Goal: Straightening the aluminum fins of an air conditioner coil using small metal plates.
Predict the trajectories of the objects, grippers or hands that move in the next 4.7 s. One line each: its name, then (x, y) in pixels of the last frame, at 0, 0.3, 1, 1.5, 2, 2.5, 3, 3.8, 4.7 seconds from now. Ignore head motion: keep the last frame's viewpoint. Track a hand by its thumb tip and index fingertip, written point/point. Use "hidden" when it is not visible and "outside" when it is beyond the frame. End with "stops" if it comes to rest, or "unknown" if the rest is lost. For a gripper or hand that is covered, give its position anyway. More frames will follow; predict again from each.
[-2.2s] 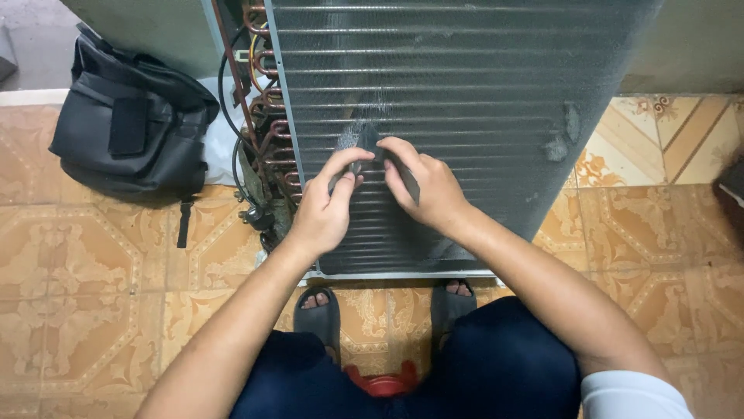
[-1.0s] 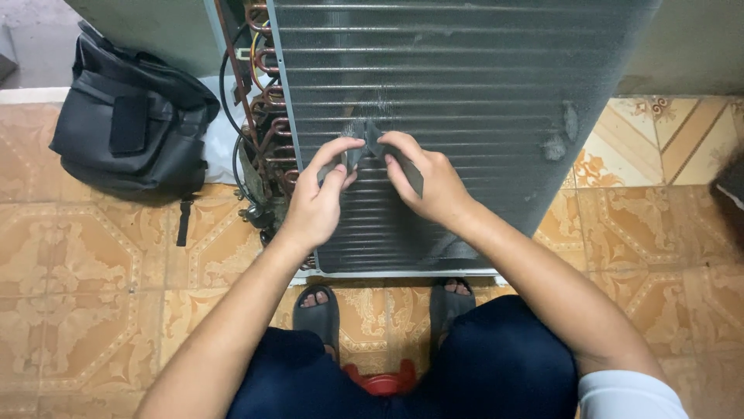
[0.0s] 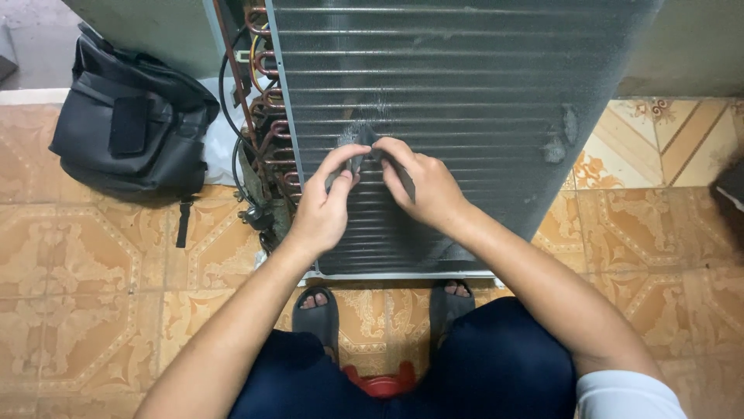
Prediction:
small gray metal plate: (351, 163) (354, 163) (346, 156) (350, 158) (349, 158) (351, 160) (335, 153) (348, 157) (354, 158)
small gray metal plate: (391, 162) (389, 163) (396, 157) (390, 160) (389, 162) (389, 162) (411, 148) (390, 160) (389, 161)
left hand: (344, 172)/(369, 148) (351, 172)/(374, 148) (338, 168)/(360, 137) (343, 171)/(367, 141) (344, 170)/(368, 142) (345, 170)/(369, 142) (330, 167)/(355, 129) (341, 171)/(366, 135) (348, 171)/(372, 139)
right hand: (386, 164)/(375, 143) (387, 168)/(375, 144) (388, 160)/(379, 140) (386, 164)/(375, 142) (385, 164)/(374, 144) (383, 165)/(372, 144) (406, 148)/(397, 130) (384, 163)/(375, 142) (384, 162)/(373, 141)

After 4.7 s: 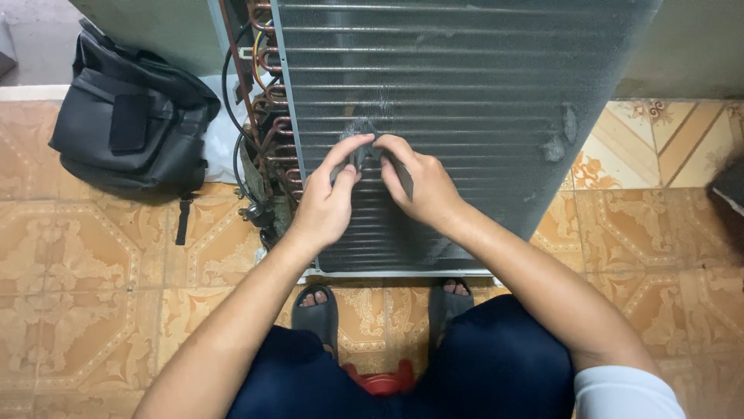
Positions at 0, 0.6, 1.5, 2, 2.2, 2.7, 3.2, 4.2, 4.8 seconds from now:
small gray metal plate: (355, 156) (351, 155) (331, 144) (347, 153) (349, 153) (348, 154) (349, 154) (346, 155) (341, 155)
small gray metal plate: (389, 159) (391, 158) (410, 144) (392, 155) stops
left hand: (348, 168)/(372, 137) (346, 169)/(370, 135) (326, 155)/(346, 118) (340, 167)/(364, 134) (342, 167)/(366, 135) (344, 167)/(366, 135) (342, 167)/(366, 135) (339, 167)/(363, 137) (336, 165)/(355, 136)
right hand: (384, 160)/(373, 139) (386, 161)/(375, 141) (402, 145)/(393, 125) (386, 159)/(377, 141) stops

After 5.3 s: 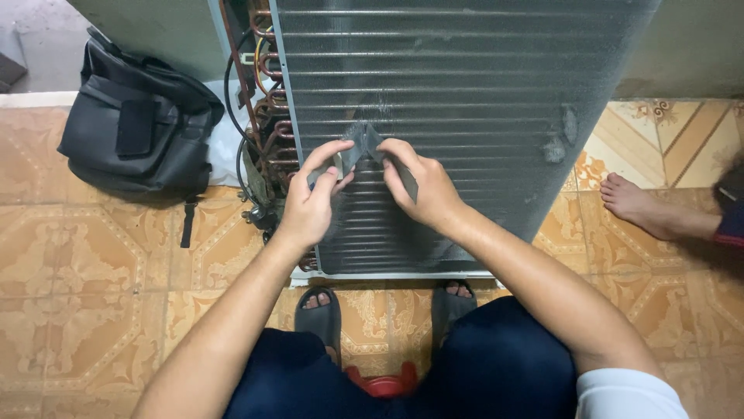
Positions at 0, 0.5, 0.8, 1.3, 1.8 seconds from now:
right hand: (388, 162)/(379, 145) (387, 162)/(378, 146) (388, 161)/(378, 146) (384, 164)/(374, 146) (399, 161)/(391, 136)

